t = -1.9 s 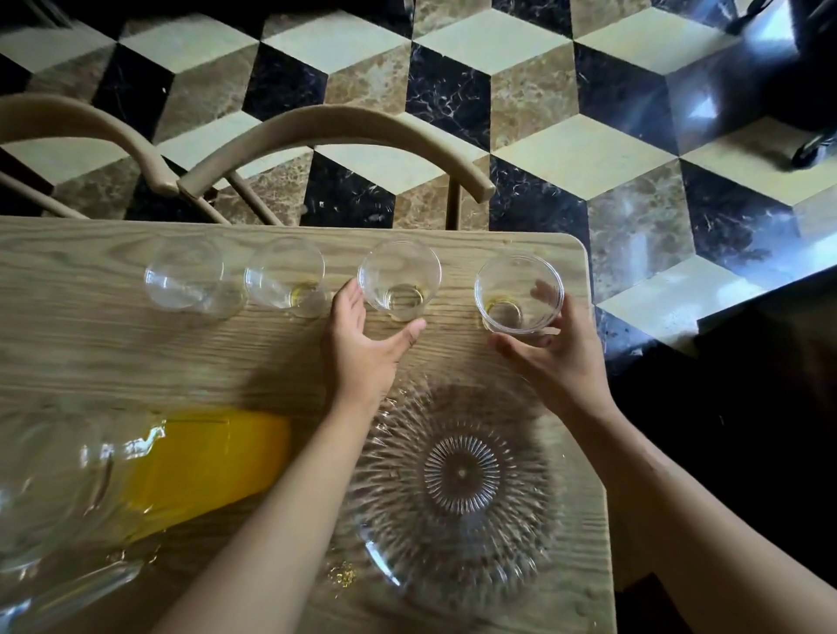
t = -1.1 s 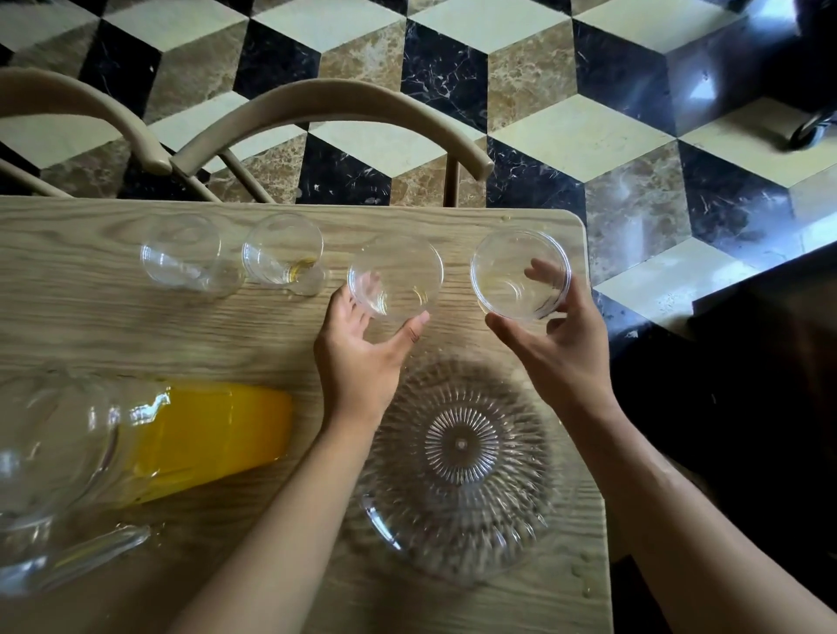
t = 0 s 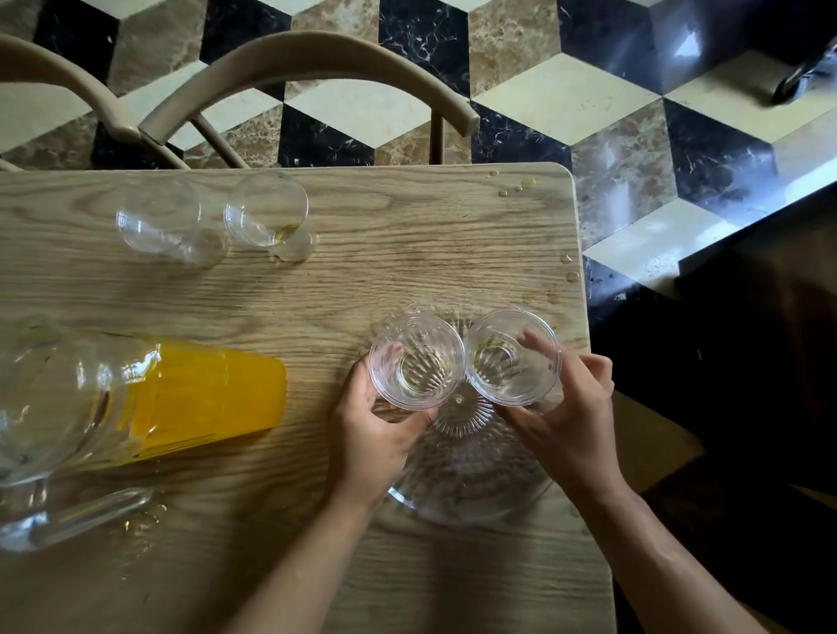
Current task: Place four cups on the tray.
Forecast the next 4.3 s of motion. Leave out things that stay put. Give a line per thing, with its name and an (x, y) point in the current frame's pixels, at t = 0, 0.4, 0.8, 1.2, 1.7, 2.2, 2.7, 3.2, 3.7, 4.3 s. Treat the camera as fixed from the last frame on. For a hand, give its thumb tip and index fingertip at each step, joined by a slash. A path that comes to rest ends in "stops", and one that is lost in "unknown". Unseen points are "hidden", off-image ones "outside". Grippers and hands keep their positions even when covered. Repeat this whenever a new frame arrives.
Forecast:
clear plastic cup: (271, 217) (271, 217) (271, 217) (271, 217) (271, 217) (271, 217) (271, 217) (271, 217) (271, 213) (172, 34)
clear plastic cup: (169, 222) (169, 222) (169, 222) (169, 222) (169, 222) (169, 222) (169, 222) (169, 222) (171, 219) outside
left hand: (439, 404)/(393, 349) (448, 403)/(388, 341) (445, 420)/(362, 341) (438, 513)/(318, 375) outside outside (162, 287)/(114, 247) (222, 279)/(174, 234) (211, 255)/(170, 218) outside
right hand: (486, 402)/(523, 338) (486, 406)/(531, 330) (495, 419)/(572, 323) (492, 462)/(602, 313) (337, 531)/(439, 266) (275, 303)/(334, 187) (283, 281)/(347, 240) (255, 271)/(313, 229) (254, 248)/(303, 207) (148, 126)/(244, 61)

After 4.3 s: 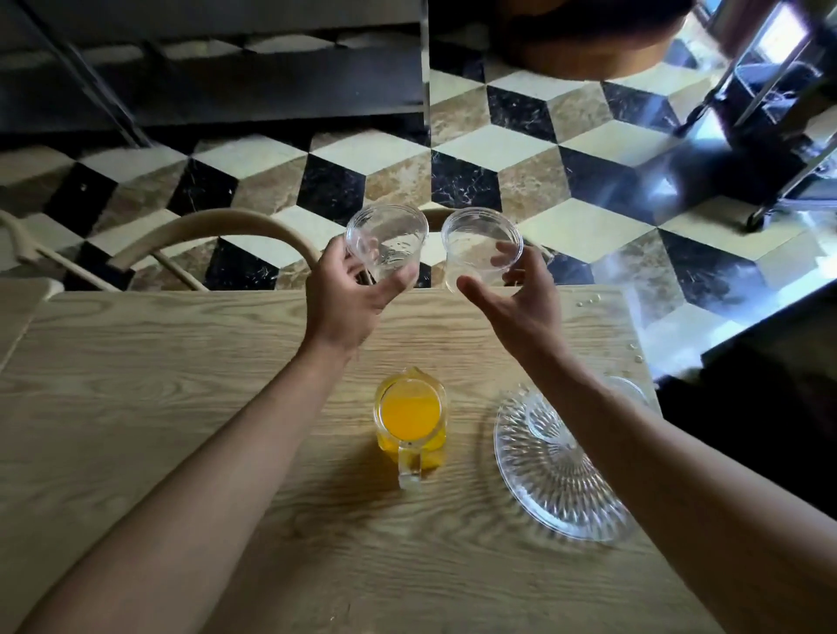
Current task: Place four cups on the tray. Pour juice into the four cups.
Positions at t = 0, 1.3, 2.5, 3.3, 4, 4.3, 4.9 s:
clear plastic cup: (480, 247) (644, 474) (626, 472) stops
clear plastic cup: (387, 242) (565, 473) (552, 473) (549, 470) (562, 474) stops
left hand: (416, 267)/(377, 241) (599, 511)/(538, 457) (571, 510)/(526, 456) (569, 511)/(507, 447) (602, 549)/(501, 459) (609, 575)/(490, 473) (413, 554)/(339, 482)
right hand: (462, 281)/(494, 252) (637, 519)/(654, 462) (621, 512)/(636, 459) (620, 517)/(640, 459) (670, 531)/(691, 436) (664, 528)/(675, 420) (477, 510)/(476, 455)

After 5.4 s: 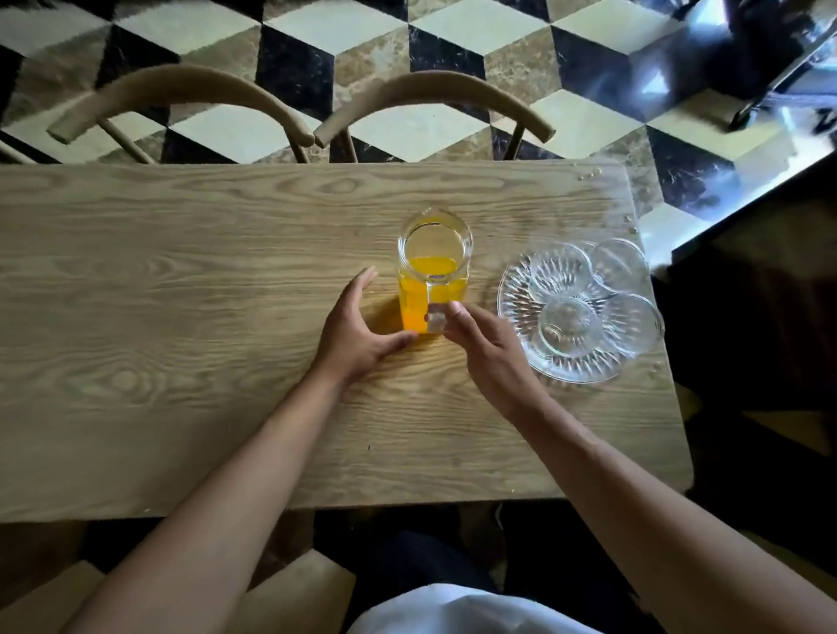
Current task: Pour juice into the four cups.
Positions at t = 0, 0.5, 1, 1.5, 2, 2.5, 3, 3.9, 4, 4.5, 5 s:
glass pitcher of orange juice: (433, 272) (438, 269) (434, 272) (450, 305) (591, 425) (763, 448) (785, 368) (759, 348) (759, 345) (762, 341) (753, 343)
left hand: (421, 339)/(373, 273) (436, 323)/(407, 258) (435, 331)/(421, 268) (469, 362)/(428, 308) (598, 460)/(533, 395) (749, 495)/(670, 418) (769, 424)/(701, 379) (762, 389)/(714, 364) (763, 386)/(718, 363) (781, 374)/(731, 355) (769, 377)/(728, 365)
right hand: (449, 301)/(426, 315) (444, 286)/(414, 318) (456, 285)/(426, 331) (493, 324)/(473, 375) (676, 436)/(659, 487) outside outside (775, 312)/(823, 348) (769, 308)/(828, 341) (755, 304)/(821, 329) (732, 303)/(793, 321)

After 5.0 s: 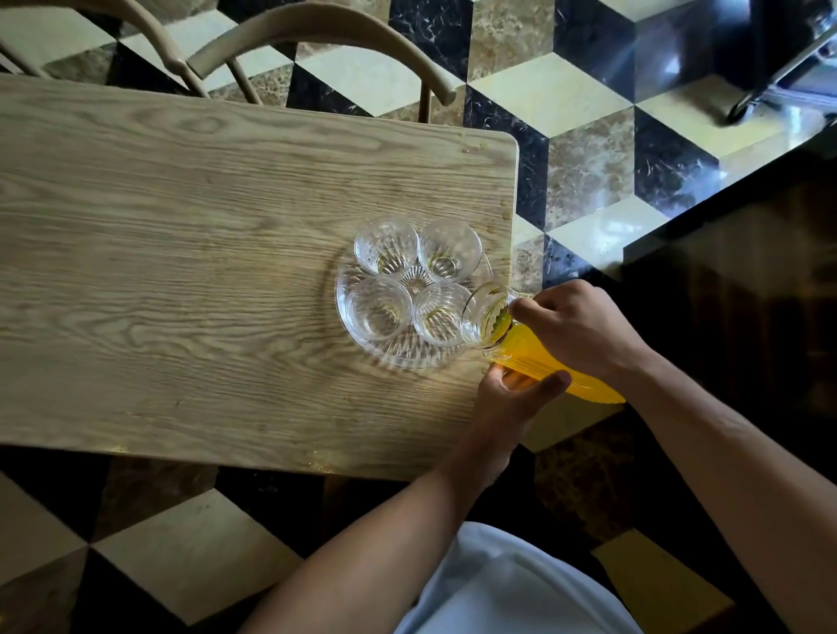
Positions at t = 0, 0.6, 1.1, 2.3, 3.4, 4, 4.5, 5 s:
glass pitcher of orange juice: (536, 346) (538, 345) (536, 342) (534, 342) (535, 346) (527, 356) (527, 353) (550, 306)
left hand: (560, 384)/(540, 366) (556, 363)/(538, 367) (556, 360)/(542, 364) (564, 356)/(546, 367) (569, 357)/(550, 372) (552, 368)/(536, 378) (550, 374)/(527, 379) (568, 324)/(545, 334)
right hand: (513, 302)/(556, 330) (508, 296)/(546, 322) (503, 295)/(536, 322) (495, 289)/(531, 316) (491, 288)/(531, 314) (489, 292)/(522, 323) (500, 286)/(533, 322) (524, 247)/(562, 271)

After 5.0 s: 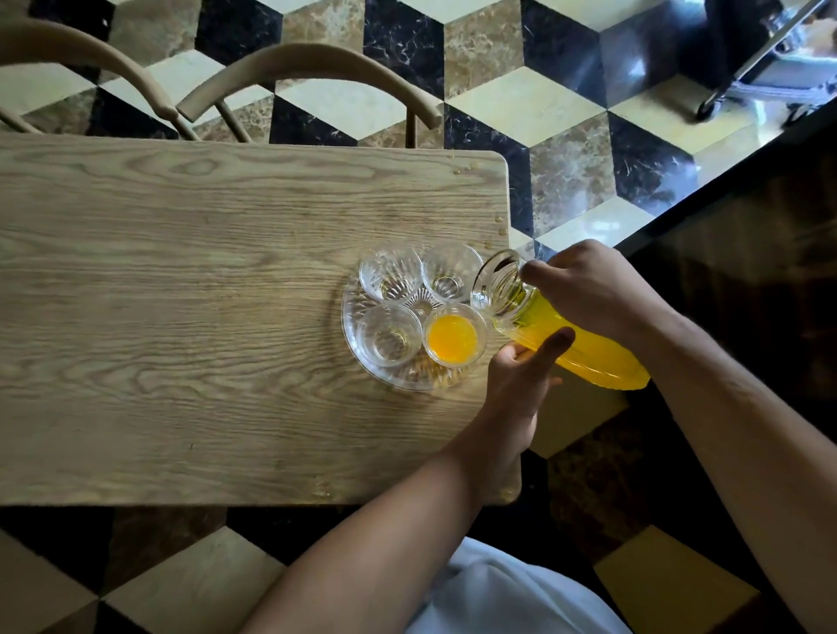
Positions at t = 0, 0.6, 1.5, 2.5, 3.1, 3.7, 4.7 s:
glass pitcher of orange juice: (557, 323) (549, 291) (539, 284) (534, 282) (535, 285) (536, 282) (497, 262)
left hand: (576, 338)/(553, 348) (570, 284)/(544, 310) (563, 274)/(553, 294) (555, 278)/(548, 296) (553, 279)/(546, 297) (545, 286)/(541, 299) (513, 253)/(510, 285)
right hand: (527, 268)/(568, 290) (507, 236)/(546, 256) (486, 234)/(521, 249) (473, 234)/(487, 244) (471, 234)/(480, 242) (482, 229)/(517, 240) (432, 216)/(471, 231)

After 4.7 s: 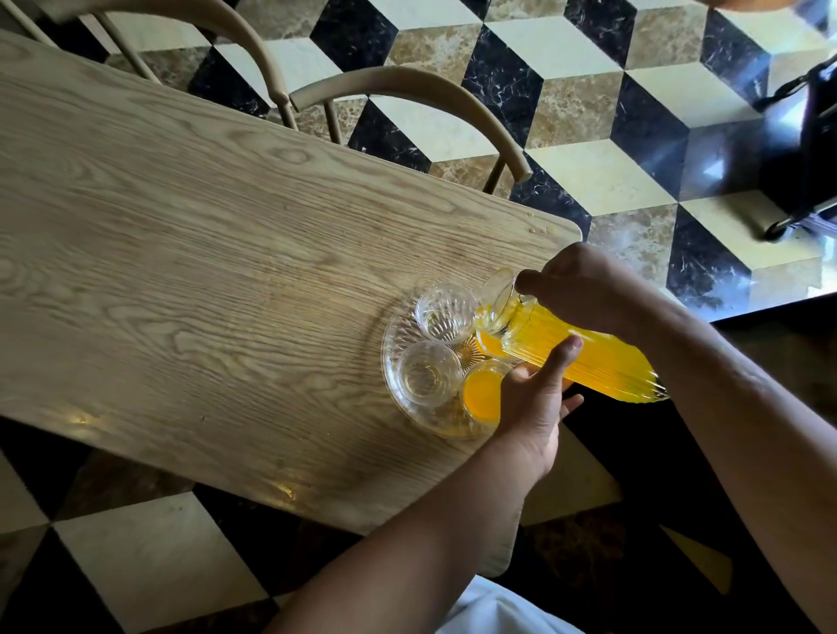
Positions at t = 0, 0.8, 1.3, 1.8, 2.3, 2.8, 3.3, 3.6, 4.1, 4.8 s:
glass pitcher of orange juice: (565, 340) (536, 333) (536, 333) (541, 338) (543, 343) (545, 339) (541, 334) (541, 350) (528, 397) (525, 415)
left hand: (589, 340)/(564, 360) (558, 325)/(549, 345) (560, 323)/(550, 346) (570, 331)/(557, 349) (568, 337)/(555, 355) (568, 329)/(551, 351) (557, 329)/(541, 350) (558, 348)/(538, 366) (554, 397)/(542, 407) (548, 416)/(540, 425)
right hand: (515, 277)/(552, 305) (476, 271)/(509, 291) (477, 270)/(508, 289) (485, 273)/(518, 290) (486, 275)/(515, 291) (484, 270)/(517, 290) (484, 268)/(518, 298) (485, 287)/(519, 317) (472, 326)/(514, 356) (467, 343)/(506, 371)

